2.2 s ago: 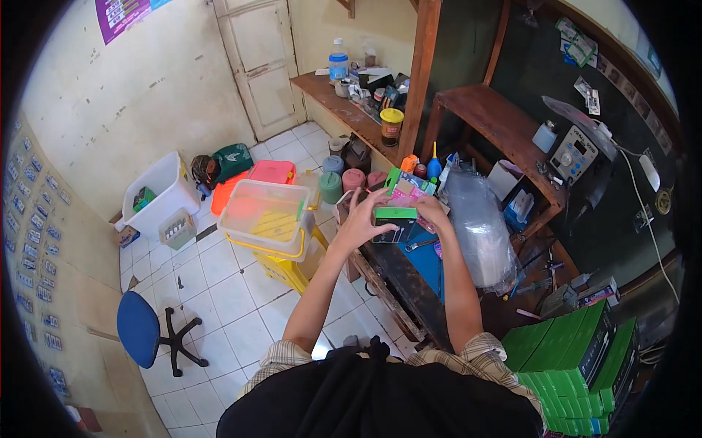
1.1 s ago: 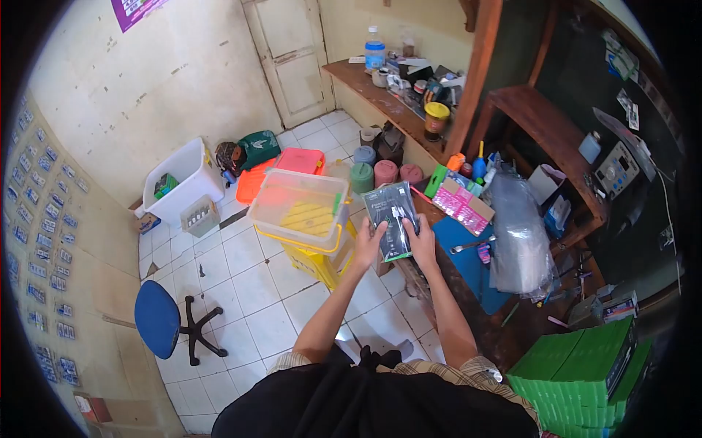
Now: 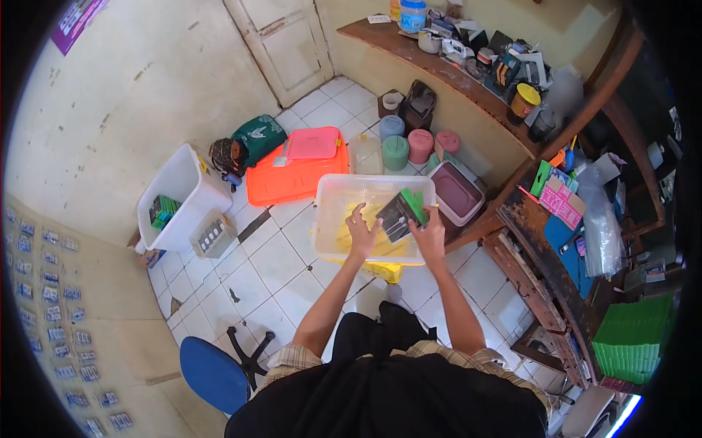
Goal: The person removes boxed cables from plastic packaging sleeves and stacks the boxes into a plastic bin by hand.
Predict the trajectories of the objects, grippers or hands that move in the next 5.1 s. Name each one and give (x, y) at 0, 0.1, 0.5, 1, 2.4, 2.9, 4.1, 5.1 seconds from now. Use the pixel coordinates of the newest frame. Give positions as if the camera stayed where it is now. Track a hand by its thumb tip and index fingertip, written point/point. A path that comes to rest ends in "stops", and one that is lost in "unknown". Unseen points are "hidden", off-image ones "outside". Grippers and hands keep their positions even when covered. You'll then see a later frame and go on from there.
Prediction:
green and black cable box: (399, 216) (401, 214) (409, 210) (410, 209) (382, 217) stops
green and black cable box: hidden hidden hidden hidden hidden hidden (628, 330) (572, 234)
left hand: (377, 217)/(365, 201) (383, 217)/(374, 205) (408, 210)/(402, 199) (412, 209)/(405, 195) (446, 338)/(448, 336) (634, 351)/(639, 346) (614, 328)/(614, 309) (563, 244)/(554, 223)
right hand: (412, 221)/(424, 208) (407, 222)/(421, 213) (405, 216)/(414, 211) (412, 226)/(418, 211) (478, 386)/(477, 385) unknown

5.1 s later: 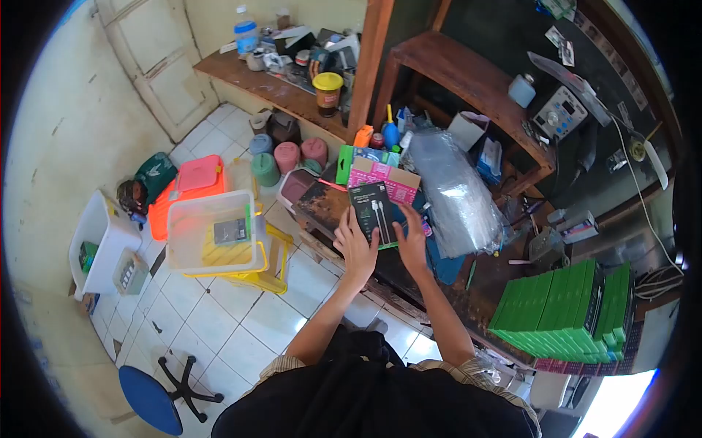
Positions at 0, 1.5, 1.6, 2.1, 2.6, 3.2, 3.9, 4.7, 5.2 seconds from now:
green and black cable box: (373, 216) (393, 241) (393, 241) (393, 241) (393, 241) (393, 241) (374, 214) (474, 154) (451, 155)
clear plastic sleeve: hidden (441, 204) (424, 207) (390, 238) (397, 242) (368, 251) (362, 247) (374, 248) (376, 245)
left hand: (375, 229)/(352, 208) (419, 181)/(408, 186) (400, 189)/(390, 196) (372, 197)/(367, 177) (376, 192)/(371, 185) (356, 200)/(350, 202) (352, 200)/(343, 193) (405, 203)/(403, 195) (398, 201)/(398, 191)
right hand: (398, 224)/(402, 206) (458, 199)/(468, 171) (444, 191)/(446, 174) (399, 190)/(395, 182) (402, 196)/(400, 182) (385, 195)/(387, 190) (376, 213)/(384, 198) (468, 169)/(460, 160) (440, 178)/(429, 166)

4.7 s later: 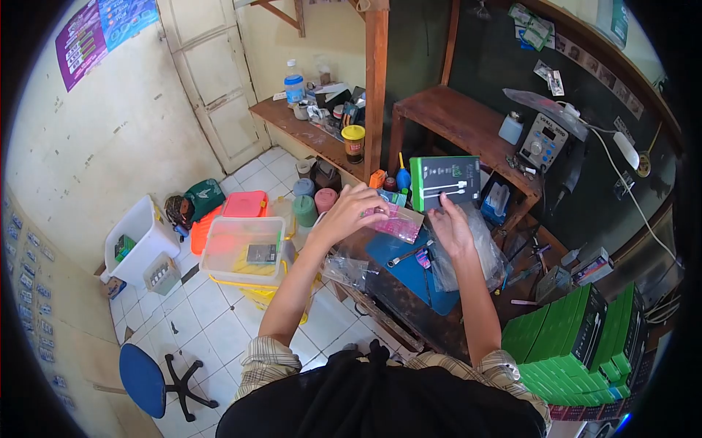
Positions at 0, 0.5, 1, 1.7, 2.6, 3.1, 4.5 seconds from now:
green and black cable box: (445, 182) (425, 184) (420, 193) (414, 199) (455, 213) (437, 203) (383, 223)
clear plastic sleeve: (356, 252) (361, 253) (356, 252) (350, 256) (388, 271) (387, 261) (376, 243)
left hand: (384, 219)/(383, 213) (378, 217)/(378, 210) (367, 214)/(364, 205) (359, 215)/(359, 207) (412, 226)/(411, 219) (404, 221)/(395, 197) (372, 220)/(366, 209)
right hand: (443, 195)/(440, 190) (417, 203)/(414, 196) (411, 216)/(416, 201) (410, 223)/(420, 201) (448, 241)/(468, 209) (425, 237)/(452, 205) (397, 223)/(399, 210)

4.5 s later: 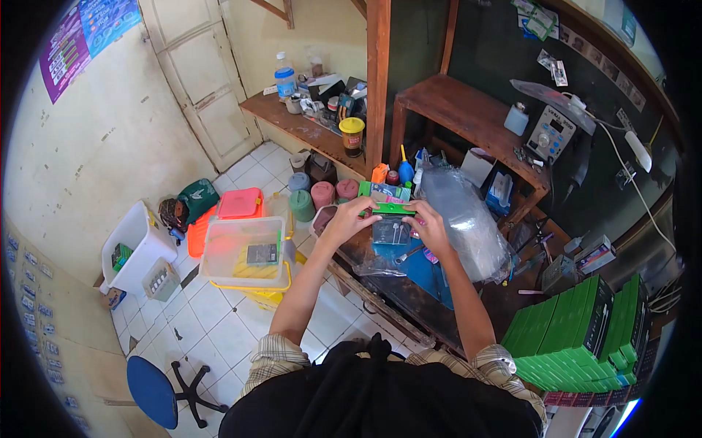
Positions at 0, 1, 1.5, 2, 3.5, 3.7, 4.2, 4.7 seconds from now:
green and black cable box: (392, 222) (302, 221) (287, 219) (276, 235) (229, 267) (215, 274) (210, 277) (204, 250)
clear plastic sleeve: (385, 243) (302, 237) (288, 224) (269, 225) (205, 235) (191, 244) (195, 260) (200, 245)
left hand: (380, 219)/(373, 207) (291, 212)/(284, 197) (273, 212)/(265, 200) (244, 214)/(248, 211) (188, 248)/(197, 251) (183, 263)/(189, 265) (179, 266)/(185, 272) (176, 237)/(181, 244)
right hand: (406, 220)/(407, 207) (314, 202)/(314, 194) (295, 196)/(291, 192) (274, 200)/(272, 202) (218, 227)/(224, 229) (204, 235)/(210, 237) (201, 241)/(206, 234) (208, 244)/(202, 226)

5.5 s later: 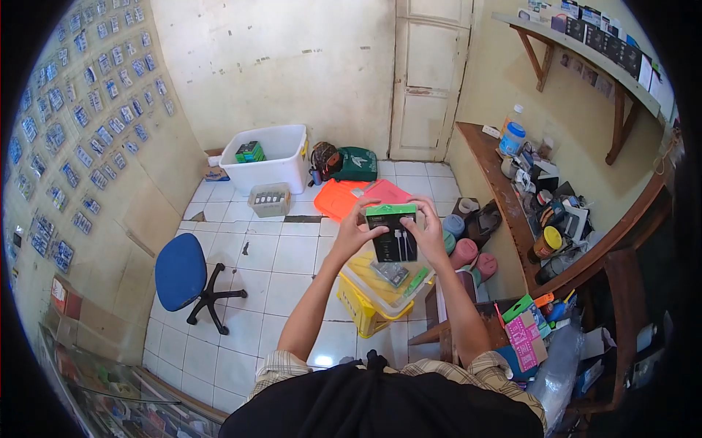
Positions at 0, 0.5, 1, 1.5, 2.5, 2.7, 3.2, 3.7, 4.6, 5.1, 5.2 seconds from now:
green and black cable box: (389, 273) (389, 273) (389, 273) (389, 273) (389, 273) (389, 273) (392, 272) (411, 270) (415, 269) stops
green and black cable box: (393, 232) (391, 230) (406, 228) (389, 231) (364, 237) (364, 239) (364, 239) (384, 250) (405, 265) (411, 268) (412, 268)
clear plastic sleeve: (393, 230) (391, 230) (405, 228) (389, 232) (364, 239) (364, 241) (364, 241) (383, 252) (405, 267) (411, 269) (412, 270)
left hand: (388, 232)/(380, 202) (385, 229)/(373, 223) (393, 232)/(386, 232) (377, 231)/(375, 237) (360, 251)/(370, 235) (358, 252)/(370, 239) (359, 253)/(369, 239) (374, 263)/(387, 253) (392, 276)/(409, 268) (407, 275)/(412, 260) (406, 276)/(412, 262)
right hand: (400, 220)/(408, 207) (407, 198)/(413, 198) (416, 225)/(422, 227) (395, 248)/(406, 235) (363, 269)/(375, 256) (373, 273)/(378, 255) (377, 269)/(379, 256) (394, 273)/(407, 263) (404, 275)/(418, 263) (403, 289)/(416, 273) (403, 289)/(416, 274)

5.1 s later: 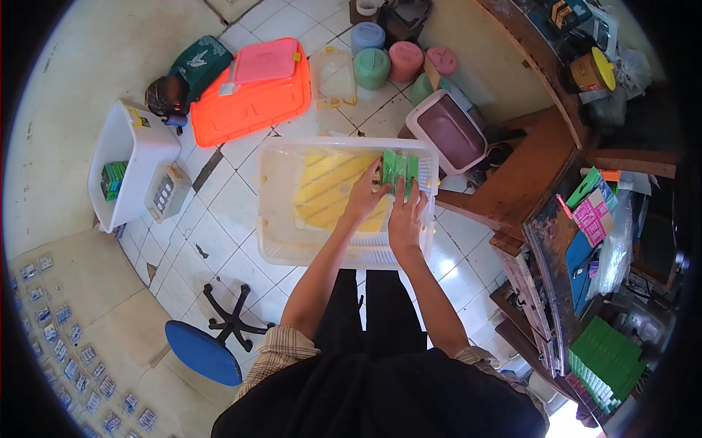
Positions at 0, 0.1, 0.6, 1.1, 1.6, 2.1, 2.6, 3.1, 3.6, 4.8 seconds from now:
green and black cable box: (400, 173) (402, 172) (402, 172) (403, 179) (402, 190) stops
green and black cable box: (388, 171) (390, 170) (386, 170) (386, 171) (389, 187) stops
green and black cable box: hidden hidden hidden hidden (625, 378) (625, 378) (625, 378) (624, 377) (625, 386) (589, 277)
left hand: (391, 186)/(379, 156) (390, 188)/(381, 157) (385, 185)/(375, 160) (383, 190)/(374, 169) (396, 315)/(402, 304) (413, 324)/(414, 316) (627, 376)/(636, 363) (635, 359)/(643, 342) unknown
right hand: (402, 212)/(405, 180) (403, 212)/(406, 180) (404, 209)/(405, 191) (404, 219)/(402, 206) (446, 308)/(446, 304) (499, 348)/(500, 343) (612, 393)/(619, 395) (609, 388)/(616, 389) (605, 391)/(611, 397) (595, 278)/(608, 267)

